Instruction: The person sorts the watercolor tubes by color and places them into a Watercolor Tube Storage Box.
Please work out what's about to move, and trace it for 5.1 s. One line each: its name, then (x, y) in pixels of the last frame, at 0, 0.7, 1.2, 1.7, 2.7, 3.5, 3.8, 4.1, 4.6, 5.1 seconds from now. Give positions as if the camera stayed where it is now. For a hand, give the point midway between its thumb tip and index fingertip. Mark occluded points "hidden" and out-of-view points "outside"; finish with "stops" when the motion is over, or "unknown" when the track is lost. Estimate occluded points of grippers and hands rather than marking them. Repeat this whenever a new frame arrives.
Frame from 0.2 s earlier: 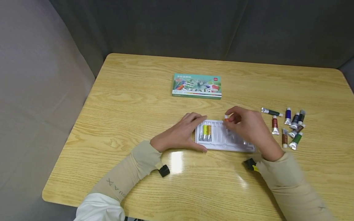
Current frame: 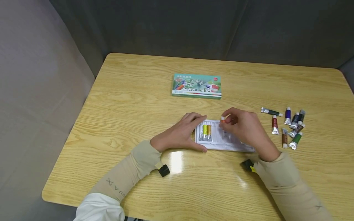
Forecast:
orange paint tube: (224, 126) (213, 131) stops
right hand: (225, 121) (216, 126) (216, 127) stops

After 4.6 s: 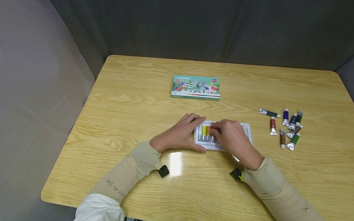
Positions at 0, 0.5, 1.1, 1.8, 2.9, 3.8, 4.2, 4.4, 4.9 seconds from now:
right hand: (215, 128) (214, 129) (216, 128) (221, 126) (250, 115) (273, 117) (273, 119) stops

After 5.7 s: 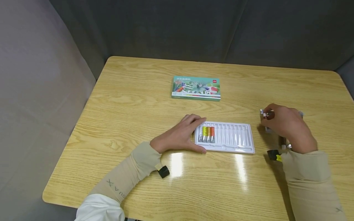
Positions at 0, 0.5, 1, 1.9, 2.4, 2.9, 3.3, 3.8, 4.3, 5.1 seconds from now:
red paint tube: (267, 122) (264, 120) (254, 120) (238, 121) (229, 124) (221, 128) (218, 131) (217, 133) stops
right hand: (266, 117) (261, 115) (252, 116) (238, 117) (229, 120) (223, 123) (220, 126) (219, 128) (219, 129) (219, 131)

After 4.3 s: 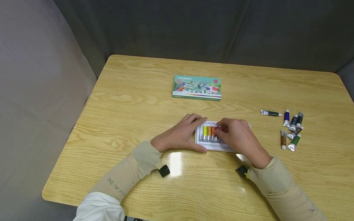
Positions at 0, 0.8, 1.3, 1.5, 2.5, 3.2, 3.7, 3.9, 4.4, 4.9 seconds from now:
right hand: (220, 129) (220, 130) (220, 130) (220, 130) (220, 131) (220, 131) (220, 130) (221, 129) (232, 122) (249, 114)

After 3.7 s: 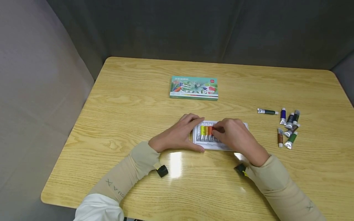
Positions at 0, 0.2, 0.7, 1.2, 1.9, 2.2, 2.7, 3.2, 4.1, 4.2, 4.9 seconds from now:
blue-violet paint tube: (283, 116) (283, 116) (283, 116) (283, 116) (283, 116) (283, 116) (283, 116) (282, 116) (276, 116) (275, 116) (269, 114)
dark green paint tube: (268, 112) (268, 112) (268, 112) (268, 112) (268, 112) (268, 112) (268, 112) (268, 112) (261, 110) stops
right hand: (217, 129) (218, 128) (229, 121) (246, 112) (270, 108) (281, 107) (288, 110) (286, 112) (276, 114) (275, 113) (269, 110)

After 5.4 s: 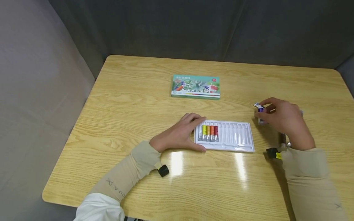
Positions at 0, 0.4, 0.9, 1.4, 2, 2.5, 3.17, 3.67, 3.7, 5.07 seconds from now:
blue-violet paint tube: (261, 114) (251, 115) (236, 121) (228, 125) (224, 129) (222, 131) stops
right hand: (260, 111) (249, 112) (235, 118) (228, 122) (224, 126) stops

